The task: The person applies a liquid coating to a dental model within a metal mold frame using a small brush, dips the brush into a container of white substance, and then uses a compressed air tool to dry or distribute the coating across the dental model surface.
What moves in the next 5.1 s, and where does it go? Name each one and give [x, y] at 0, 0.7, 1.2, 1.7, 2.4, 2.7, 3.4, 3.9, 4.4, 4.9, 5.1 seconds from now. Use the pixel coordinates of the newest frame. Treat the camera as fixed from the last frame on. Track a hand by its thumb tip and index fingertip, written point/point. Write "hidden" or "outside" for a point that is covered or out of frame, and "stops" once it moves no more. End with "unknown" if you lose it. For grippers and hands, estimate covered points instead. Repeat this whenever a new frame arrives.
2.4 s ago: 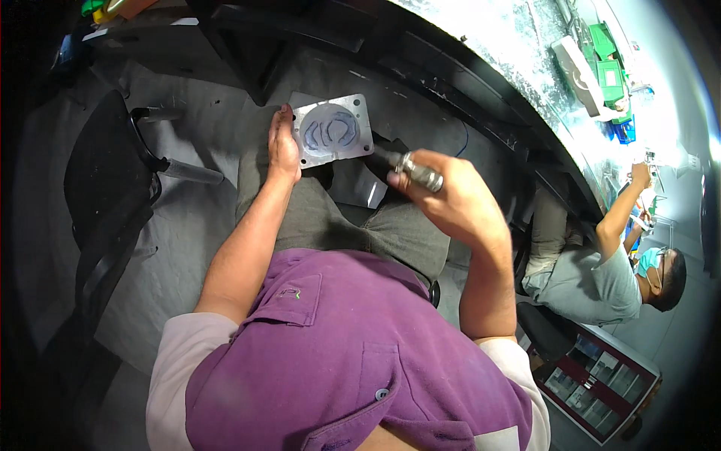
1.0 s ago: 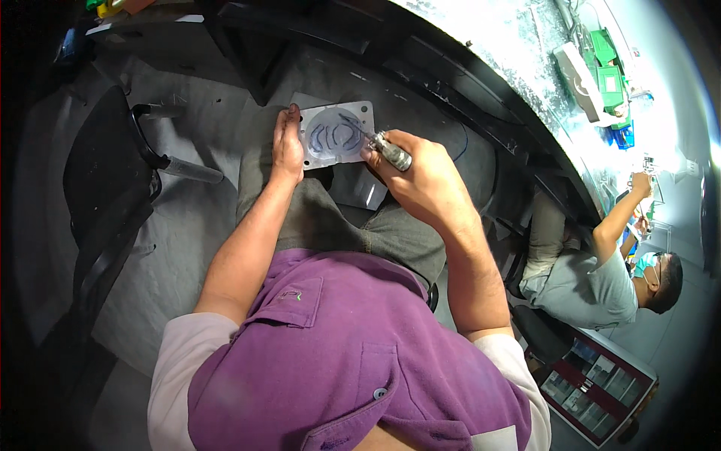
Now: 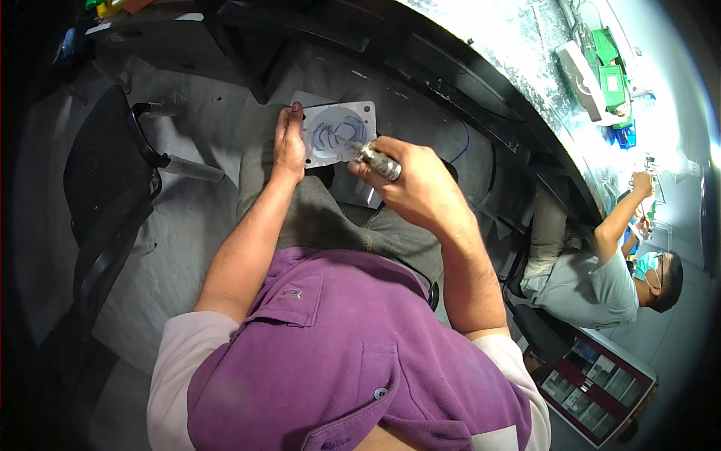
metal compressed air gun: [375, 160] [388, 167] [386, 163] [377, 161] [375, 162] [372, 169] [367, 167] [370, 157] [383, 158] [396, 155] [395, 154]
right hand: [354, 171]/[372, 166] [369, 176]/[385, 169] [367, 170]/[382, 167] [355, 165]/[371, 163] [356, 171]/[372, 170] [353, 176]/[368, 170] [347, 173]/[361, 163] [353, 160]/[368, 159] [366, 163]/[380, 163] [380, 160]/[393, 161] [380, 159]/[393, 159]

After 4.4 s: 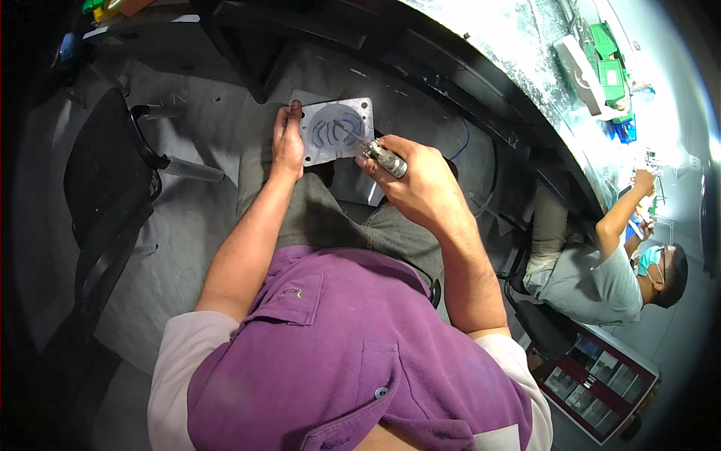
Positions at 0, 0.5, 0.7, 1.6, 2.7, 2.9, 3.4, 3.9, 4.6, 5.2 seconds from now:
metal compressed air gun: [381, 156] [393, 152] [393, 151] [398, 153] [394, 160] [395, 156] [396, 158] [388, 153] [385, 159] [374, 153]
right hand: [363, 161]/[378, 160] [378, 157]/[391, 158] [378, 156]/[391, 156] [381, 160]/[395, 160] [379, 161]/[389, 161] [378, 160]/[389, 160] [380, 160]/[392, 161] [371, 161]/[383, 161] [369, 166]/[382, 160] [355, 163]/[372, 155]

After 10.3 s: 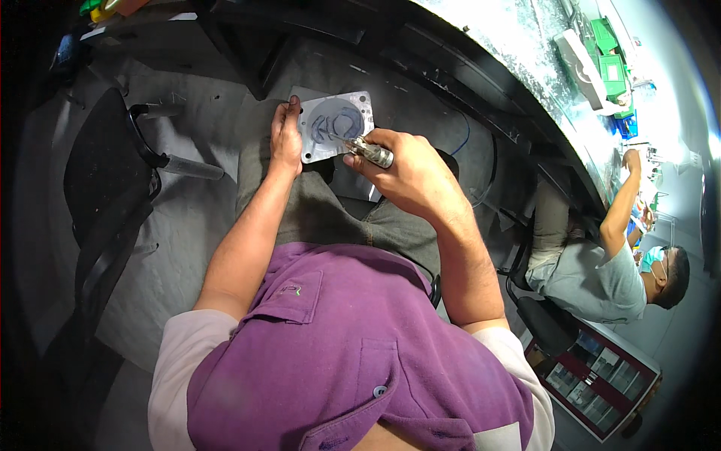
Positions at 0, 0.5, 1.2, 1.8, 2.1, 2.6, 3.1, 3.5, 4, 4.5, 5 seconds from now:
metal compressed air gun: [367, 151] [371, 145] [364, 144] [396, 137] [389, 136] [395, 143] [392, 149] [383, 150] [377, 148] [370, 148] [386, 157]
right hand: [349, 159]/[366, 153] [353, 152]/[370, 147] [347, 152]/[363, 146] [380, 144]/[395, 142] [375, 143]/[389, 142] [380, 152]/[396, 147] [376, 157]/[393, 154] [367, 160]/[380, 155] [361, 159]/[374, 150] [357, 153]/[373, 150] [373, 166]/[384, 160]

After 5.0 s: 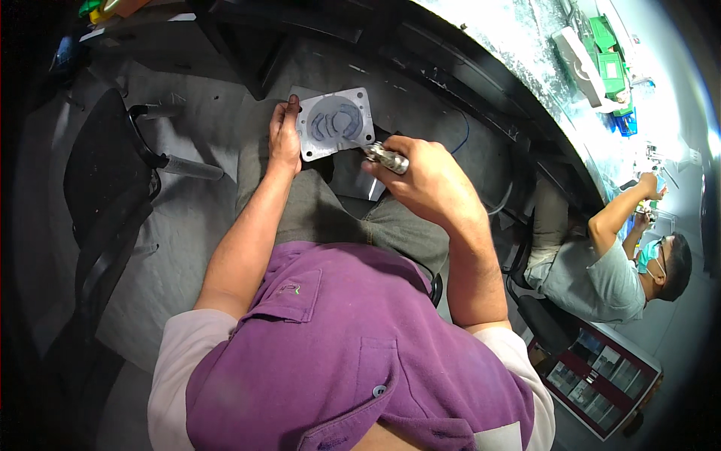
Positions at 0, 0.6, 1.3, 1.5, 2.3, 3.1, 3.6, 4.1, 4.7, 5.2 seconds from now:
metal mold half with blue dental model: [335, 124] [299, 137] [285, 151] [292, 154] [311, 157] [325, 157] [327, 156] [323, 138] [510, 179] [596, 268]
metal compressed air gun: [383, 157] [418, 192] [435, 209] [435, 206] [439, 207] [427, 229] [448, 228] [542, 200] hidden hidden
metal mold half with white plaster: [579, 67] [579, 67] [579, 67] [579, 67] [579, 67] [579, 67] [579, 67] [579, 67] [579, 67] [513, 53]
left hand: [290, 94]/[299, 107] [239, 113]/[268, 108] [209, 129]/[244, 121] [212, 129]/[238, 134] [242, 120]/[257, 140] [259, 111]/[275, 131] [265, 112]/[286, 127] [252, 92]/[295, 94] [535, 96]/[521, 111] [526, 15]/[496, 18]
right hand: [370, 166]/[382, 159] [399, 203]/[411, 190] [413, 230]/[423, 205] [412, 225]/[424, 200] [411, 228]/[421, 201] [410, 255]/[412, 220] [431, 247]/[438, 221] [539, 188]/[530, 183] [539, 198]/[488, 155] [617, 270]/[600, 215]

